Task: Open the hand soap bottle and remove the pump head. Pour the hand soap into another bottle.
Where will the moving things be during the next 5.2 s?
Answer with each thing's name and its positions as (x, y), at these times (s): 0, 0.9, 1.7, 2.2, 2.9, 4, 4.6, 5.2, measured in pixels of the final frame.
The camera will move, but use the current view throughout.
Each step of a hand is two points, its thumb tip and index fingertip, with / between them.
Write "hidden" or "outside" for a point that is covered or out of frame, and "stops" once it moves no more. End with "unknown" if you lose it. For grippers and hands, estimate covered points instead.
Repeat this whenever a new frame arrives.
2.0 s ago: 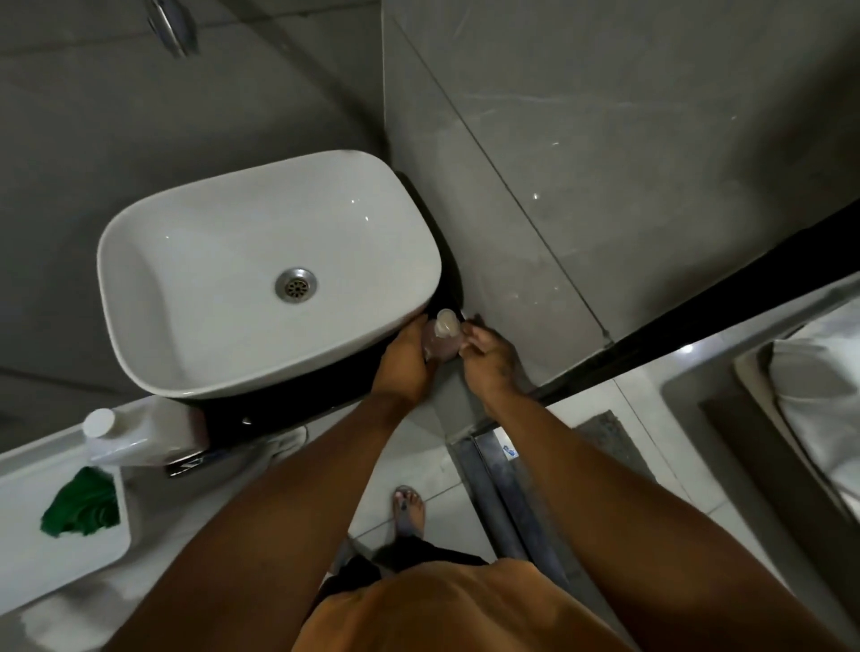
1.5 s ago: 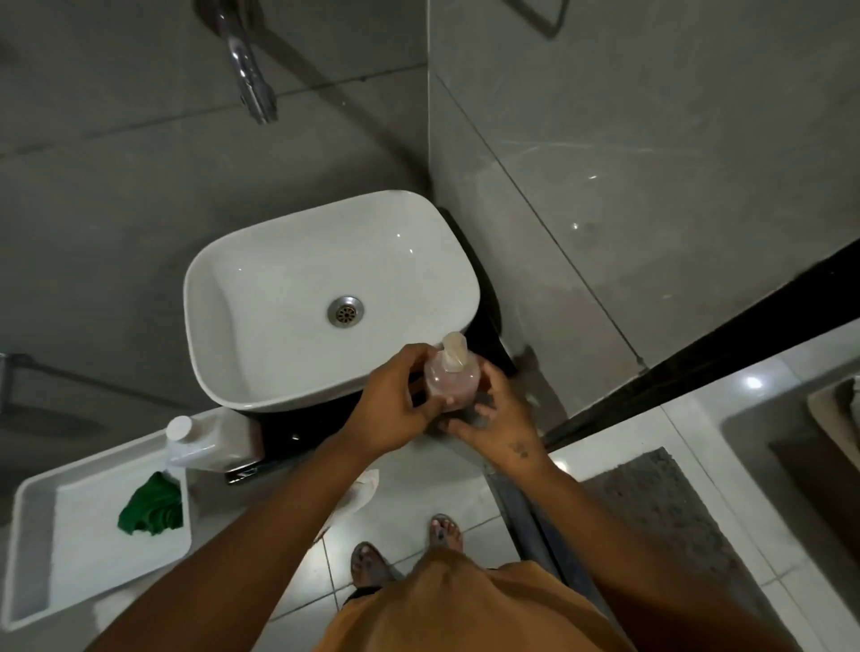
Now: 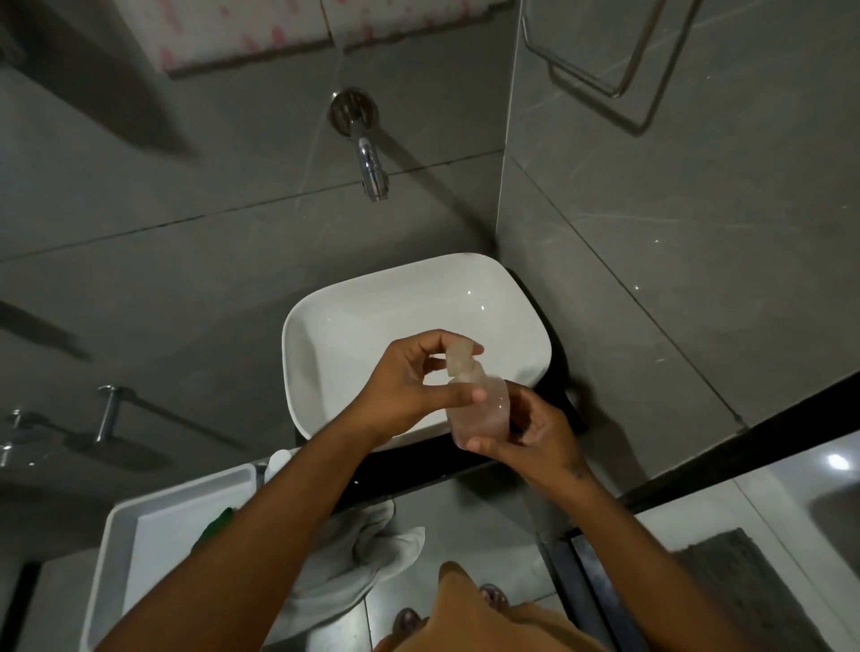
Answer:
small pink soap bottle: (480, 413) (508, 410) (533, 422) (535, 426) (545, 418) stops
pump head with tube: (462, 360) (352, 389) (402, 466) stops
large white refill bottle: (278, 465) (278, 465) (278, 465) (278, 465) (278, 465) (278, 465) (300, 481) (292, 484)
white screw cap: (280, 462) (280, 462) (280, 462) (280, 462) (280, 462) (280, 462) (284, 465) (239, 461)
left hand: (484, 388)/(480, 358) (344, 399)/(336, 395) (369, 512)/(396, 505) (408, 466)/(403, 471) (542, 431)/(531, 402) (413, 518)/(390, 502) (303, 508)/(281, 458) (298, 500)/(271, 451)
right hand: (465, 439)/(485, 379) (496, 436)/(514, 383) (528, 462)/(534, 403) (529, 462)/(538, 407) (550, 438)/(558, 400) (433, 495)/(434, 474) (310, 502)/(319, 479) (249, 478)/(258, 439)

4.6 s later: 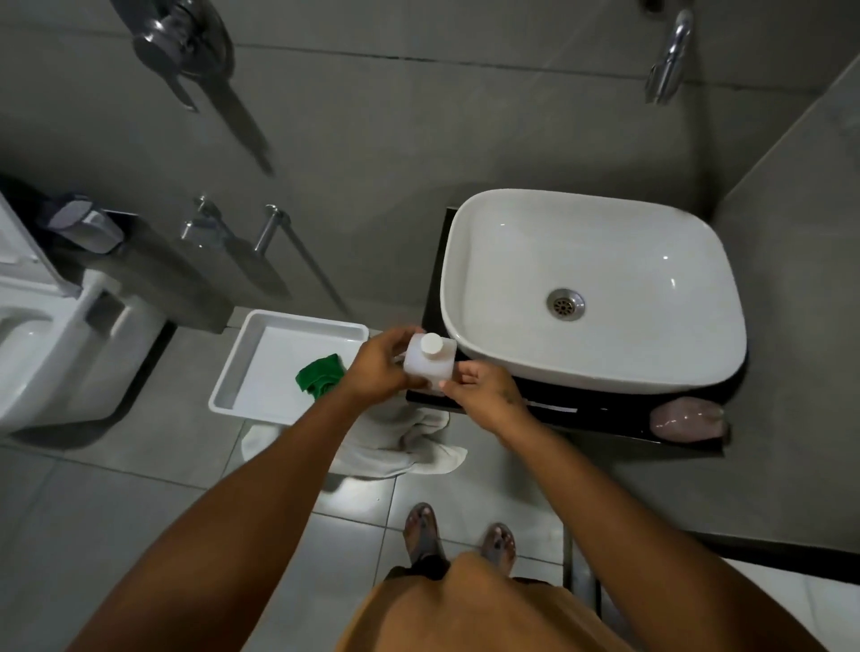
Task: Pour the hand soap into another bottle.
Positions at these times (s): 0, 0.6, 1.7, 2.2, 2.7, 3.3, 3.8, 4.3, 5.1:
small pink soap bottle: (687, 421) (687, 421) (687, 421) (687, 421) (687, 421) (687, 421) (685, 422) (685, 426) (610, 370)
large white refill bottle: (430, 364) (444, 366) (471, 356) (449, 363) (379, 390) (406, 375) (462, 376) (495, 376) (550, 300)
white screw cap: (431, 344) (450, 324) (488, 314) (522, 306) (462, 381) (480, 380) (510, 390) stops
left hand: (424, 388)/(420, 336) (446, 382)/(436, 326) (471, 375)/(458, 319) (449, 385)/(434, 328) (377, 417)/(365, 359) (405, 401)/(397, 340) (452, 409)/(447, 345) (486, 411)/(477, 342) (507, 332)/(557, 250)
right hand: (436, 387)/(445, 370) (437, 343)/(443, 311) (458, 344)/(458, 290) (495, 322)/(500, 294) (449, 400)/(455, 399) (473, 397)/(474, 388) (649, 424)/(702, 441) (653, 426)/(708, 420) (590, 404)/(643, 331)

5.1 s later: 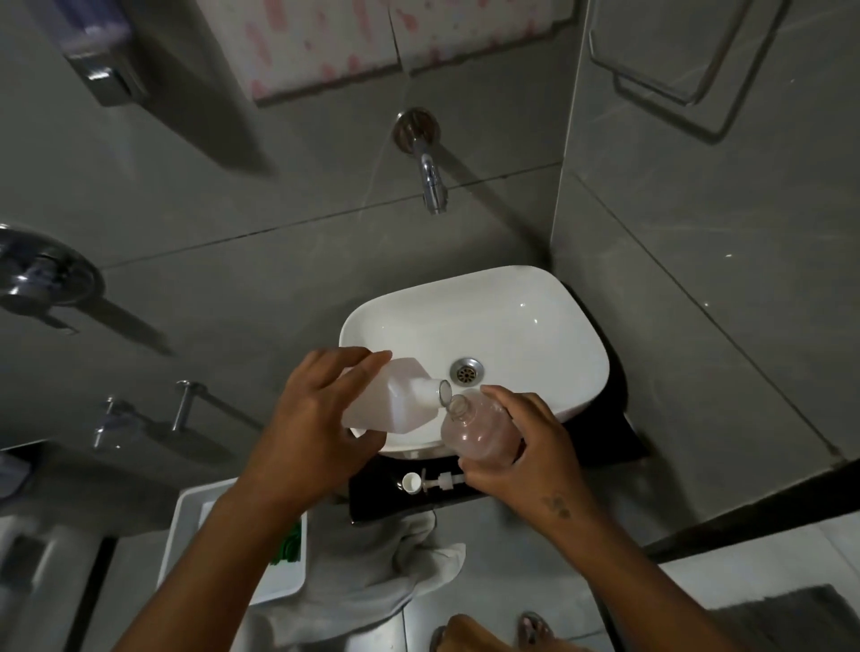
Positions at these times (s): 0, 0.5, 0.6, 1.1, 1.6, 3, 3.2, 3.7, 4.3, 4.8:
small pink soap bottle: (480, 429) (470, 422) stops
large white refill bottle: (390, 397) (366, 388) (365, 386) (360, 378) (356, 374) (346, 367) stops
left hand: (373, 434)/(380, 355) (356, 430)/(377, 353) (357, 431)/(375, 351) (360, 427)/(373, 345) (358, 421)/(372, 339) (348, 412)/(363, 337) stops
right hand: (464, 469)/(481, 389) (453, 462)/(469, 380) (454, 462)/(470, 379) (451, 454)/(471, 372) (450, 449)/(466, 371) (445, 448)/(462, 374) (448, 451)/(464, 377) (454, 455)/(464, 384) stops

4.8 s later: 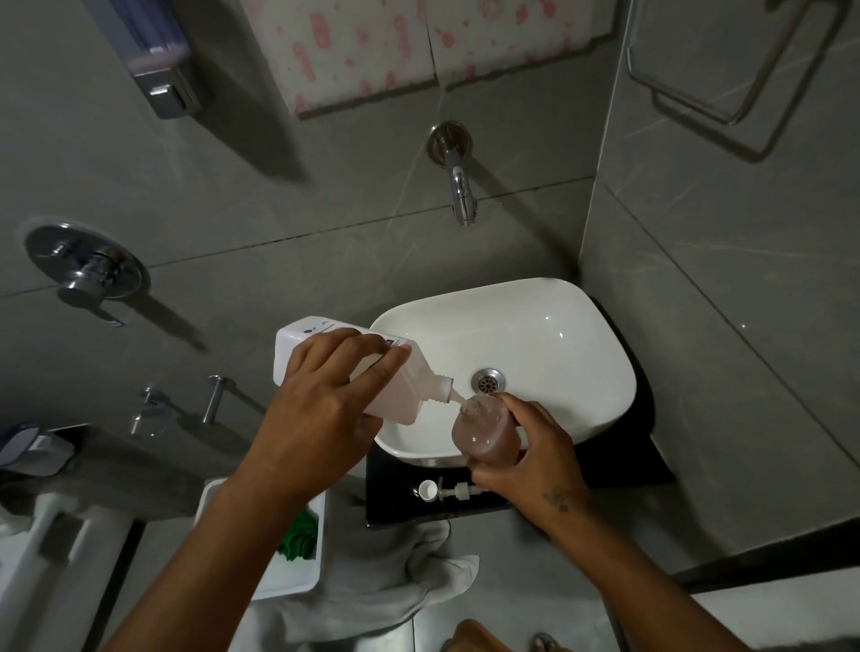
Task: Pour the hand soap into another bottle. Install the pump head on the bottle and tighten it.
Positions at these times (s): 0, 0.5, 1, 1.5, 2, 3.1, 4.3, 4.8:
small pink soap bottle: (485, 432) (484, 432) (489, 436) (517, 466) (528, 474) (560, 476) (558, 470) (532, 471)
pump head with tube: (461, 491) (461, 491) (461, 491) (461, 491) (461, 491) (461, 491) (475, 413) (503, 422)
large white refill bottle: (370, 375) (378, 384) (385, 405) (308, 511) (326, 491) (370, 480) stops
left hand: (369, 420)/(389, 346) (381, 426)/(404, 352) (394, 441)/(387, 363) (350, 531)/(343, 475) (352, 512)/(357, 465) (464, 534)/(461, 516) (477, 428)/(484, 401) (505, 437)/(527, 417)
right hand: (471, 470)/(483, 399) (469, 471)/(479, 403) (472, 474)/(485, 408) (503, 509)/(511, 446) (515, 519)/(524, 453) (546, 518)/(556, 448) (544, 505)/(560, 434) (521, 508)/(534, 435)

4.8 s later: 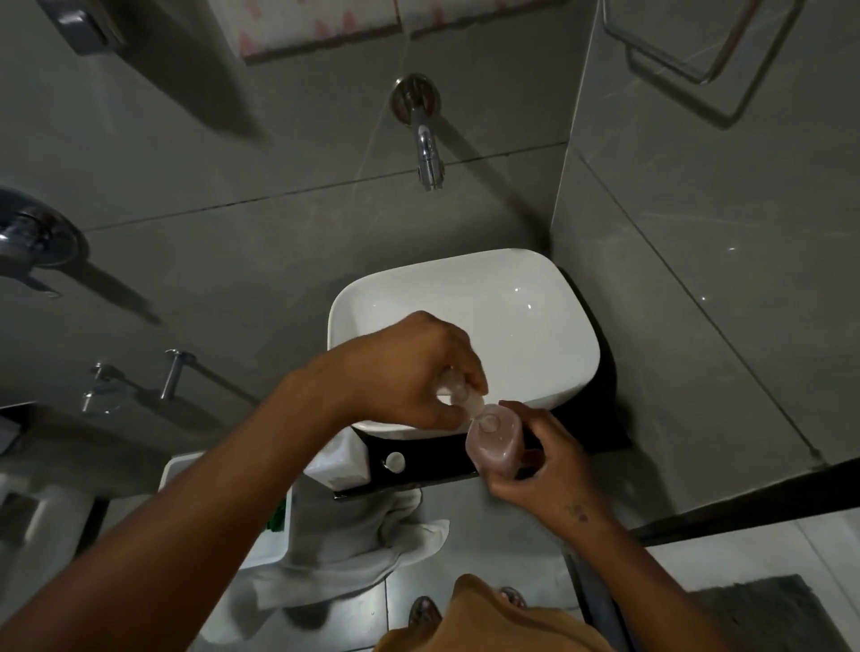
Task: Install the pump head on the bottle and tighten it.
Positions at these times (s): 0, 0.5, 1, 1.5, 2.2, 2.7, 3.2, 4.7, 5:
small pink soap bottle: (494, 442) (484, 435) (472, 432) (464, 434) (467, 435) (465, 438) (465, 430) (596, 416) (596, 412)
pump head with tube: (464, 395) (474, 393) (467, 394) (458, 385) (469, 381) (463, 395) (468, 389) (604, 407) (606, 400)
left hand: (466, 410)/(488, 390) (491, 432)/(485, 398) (471, 415)/(478, 387) (471, 411)/(471, 384) (476, 414)/(471, 385) (466, 419)/(475, 398) (469, 415)/(479, 387) (594, 438)/(586, 409) (591, 435)/(583, 406)
right hand: (482, 478)/(497, 407) (466, 465)/(482, 398) (455, 461)/(471, 390) (450, 463)/(468, 392) (451, 462)/(468, 393) (449, 463)/(463, 398) (449, 459)/(468, 392) (621, 411)/(623, 398) (604, 410)/(619, 382)

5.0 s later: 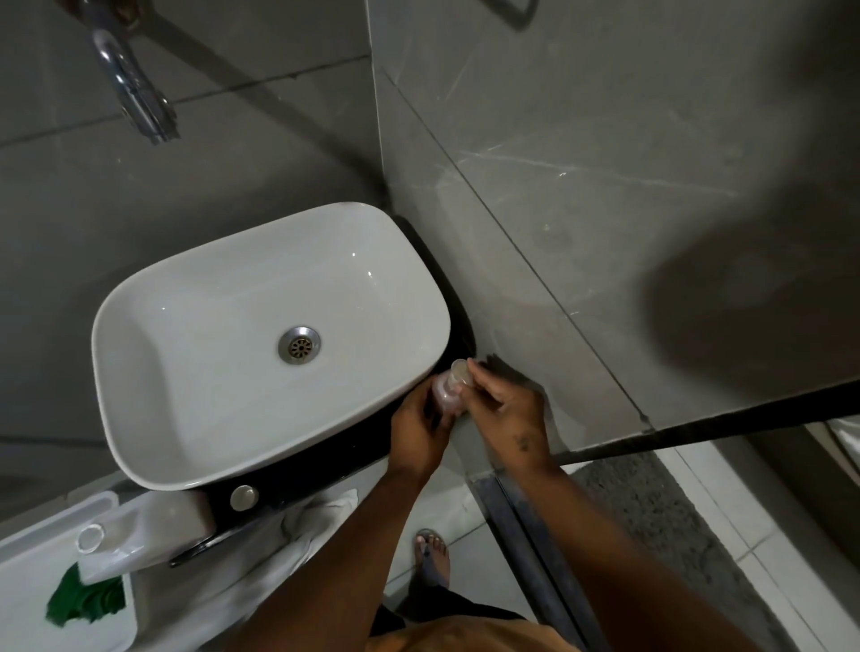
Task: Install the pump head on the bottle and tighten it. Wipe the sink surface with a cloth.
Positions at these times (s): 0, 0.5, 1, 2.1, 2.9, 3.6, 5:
large white refill bottle: (145, 534) (145, 534) (145, 534) (167, 533) (181, 500) (193, 497) (185, 502)
white screw cap: (243, 499) (243, 499) (243, 499) (130, 517) (128, 467) (126, 496) (174, 452)
left hand: (455, 407)/(444, 377) (458, 421)/(440, 387) (263, 582)/(232, 568) (178, 578)/(139, 505) (196, 539)/(147, 472) (206, 536)/(159, 466) (198, 539)/(149, 463)
right hand: (458, 386)/(470, 352) (469, 412)/(492, 371) (285, 511)/(286, 491) (163, 523)/(107, 514) (75, 514)/(147, 440) (77, 508)/(191, 453) (165, 429)/(165, 429)

